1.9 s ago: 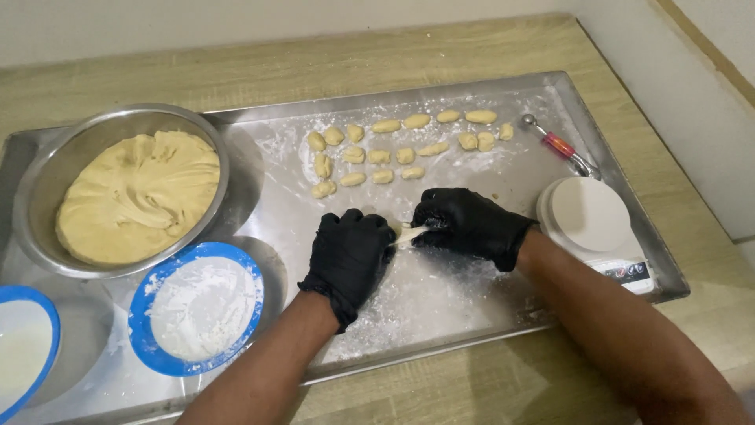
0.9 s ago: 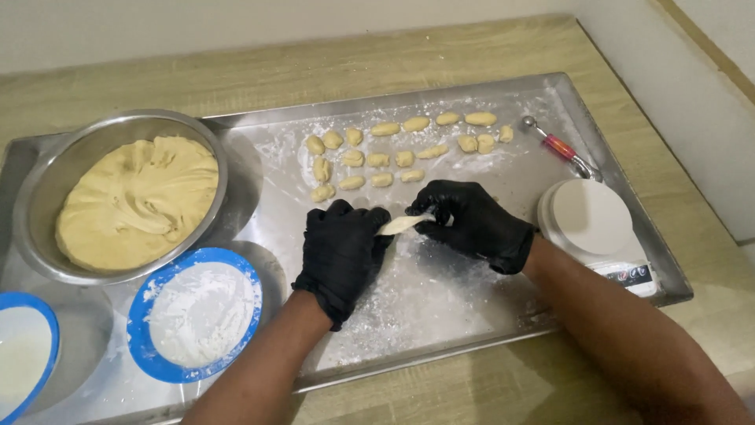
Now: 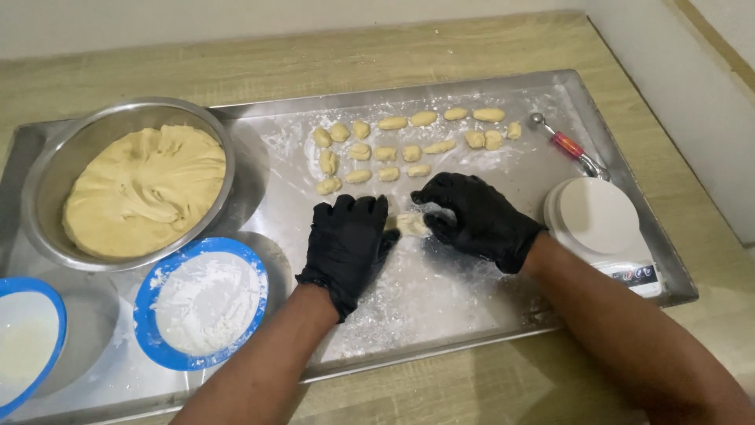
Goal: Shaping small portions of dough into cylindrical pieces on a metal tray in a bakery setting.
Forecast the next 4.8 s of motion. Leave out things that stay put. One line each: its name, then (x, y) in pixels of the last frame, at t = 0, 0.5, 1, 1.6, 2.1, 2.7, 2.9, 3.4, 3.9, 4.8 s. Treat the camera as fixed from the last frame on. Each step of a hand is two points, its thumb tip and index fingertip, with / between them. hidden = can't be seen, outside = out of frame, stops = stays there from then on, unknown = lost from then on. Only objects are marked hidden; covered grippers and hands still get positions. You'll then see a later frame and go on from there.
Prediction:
small piece of pale dough: (409, 224) (413, 205) (409, 217) (408, 203) (406, 214) (404, 217) (395, 224) (404, 221) stops
left hand: (391, 240)/(383, 209) (369, 218)/(375, 212) (390, 242)/(391, 226) (373, 227)/(369, 201) (391, 240)/(389, 208) (388, 233)/(387, 211) (387, 234)/(386, 215) (394, 235)/(391, 209) (398, 241)/(395, 212) (376, 238)/(387, 216)
right hand: (423, 219)/(420, 208) (425, 209)/(426, 200) (435, 227)/(427, 212) (424, 210)/(423, 182) (416, 209)/(411, 179) (403, 222)/(400, 196) (398, 227)/(398, 209) (423, 214)/(414, 204) (406, 227)/(411, 215) (425, 231)/(425, 227)

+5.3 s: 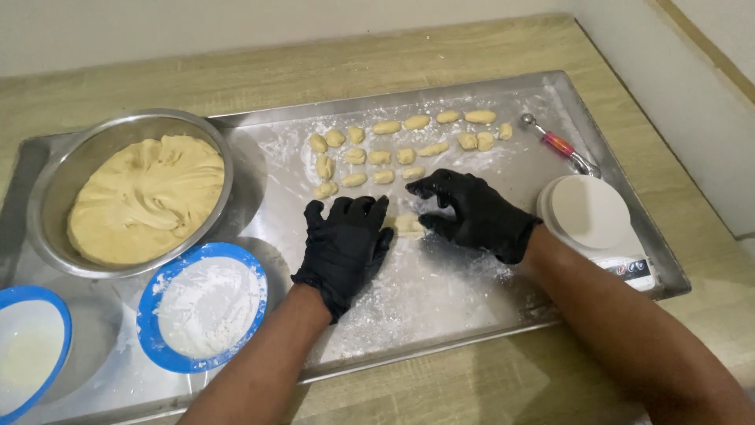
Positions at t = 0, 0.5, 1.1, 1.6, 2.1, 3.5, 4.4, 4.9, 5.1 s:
left hand: (386, 236)/(384, 206) (374, 232)/(380, 215) (386, 252)/(378, 231) (377, 240)/(377, 214) (369, 236)/(390, 216) (404, 234)/(401, 203) (399, 247)/(402, 215) (405, 252)/(399, 227) (399, 242)/(394, 217)
right hand: (421, 220)/(417, 195) (415, 207)/(420, 201) (436, 233)/(443, 232) (419, 228)/(423, 210) (422, 211)/(421, 202) (407, 234)/(404, 217) (413, 211)/(410, 197) (416, 214)/(407, 202) (406, 238)/(414, 216)

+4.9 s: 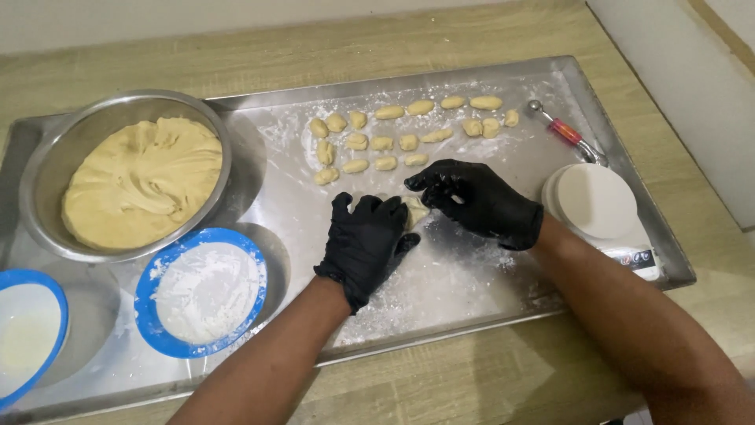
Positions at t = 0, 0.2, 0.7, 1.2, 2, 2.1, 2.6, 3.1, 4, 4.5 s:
small piece of pale dough: (414, 210) (413, 210) (411, 184) (412, 195) (405, 195) (400, 195) (396, 207) (391, 196) (401, 192) (404, 208)
left hand: (408, 239)/(403, 214) (403, 229)/(398, 204) (397, 203)/(393, 169) (409, 207)/(408, 192) (413, 203)/(404, 182) (408, 197)/(400, 180) (394, 199)/(399, 182) (413, 194)/(403, 175) (409, 201)/(408, 170) (423, 213)/(417, 192)
right hand: (421, 200)/(413, 188) (410, 225)/(419, 203) (402, 209)/(407, 196) (407, 201)/(398, 186) (407, 202)/(411, 187) (410, 198)/(410, 178) (391, 222)/(386, 182) (408, 202)/(404, 191) (399, 193)/(396, 174) (404, 217)/(405, 198)

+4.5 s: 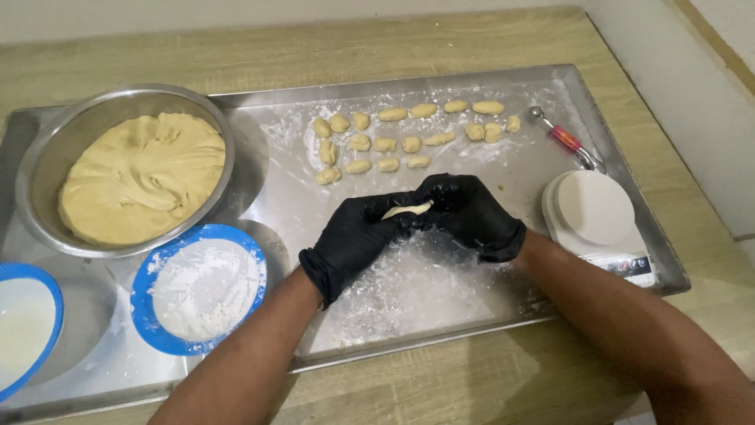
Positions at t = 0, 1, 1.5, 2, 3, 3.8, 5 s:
small piece of pale dough: (407, 210) (415, 217) (409, 226) (409, 227) (408, 228) (414, 204) (397, 208)
left hand: (426, 216)/(421, 195) (399, 229)/(409, 204) (391, 232)/(391, 223) (384, 238)/(387, 231) (400, 246)/(392, 231) (410, 199)/(413, 192) (402, 198)/(399, 184)
right hand: (407, 220)/(408, 201) (407, 232)/(411, 222) (404, 241)/(408, 220) (407, 243)/(415, 231) (418, 240)/(403, 207) (406, 190)/(410, 170) (409, 200)/(404, 171)

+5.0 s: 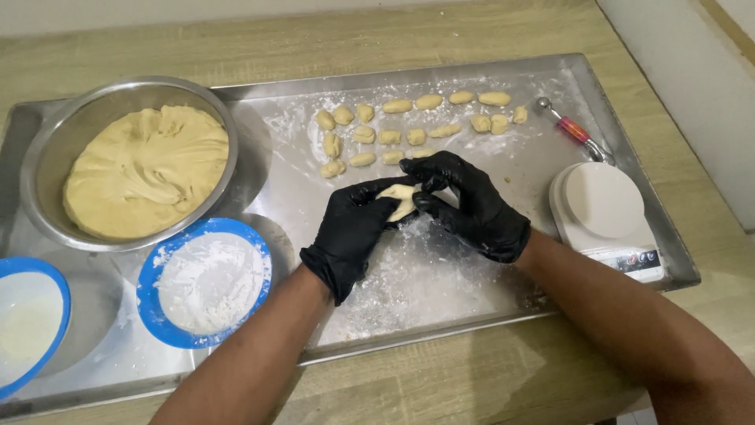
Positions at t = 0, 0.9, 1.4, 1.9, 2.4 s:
left hand: (406, 191)/(403, 176) (410, 200)/(400, 167) (409, 202)/(415, 185) (420, 199)/(406, 175) (395, 192)/(393, 171)
right hand: (413, 193)/(408, 163) (408, 208)/(411, 203) (406, 213)/(417, 203) (409, 197)/(418, 204) (443, 165)/(417, 168)

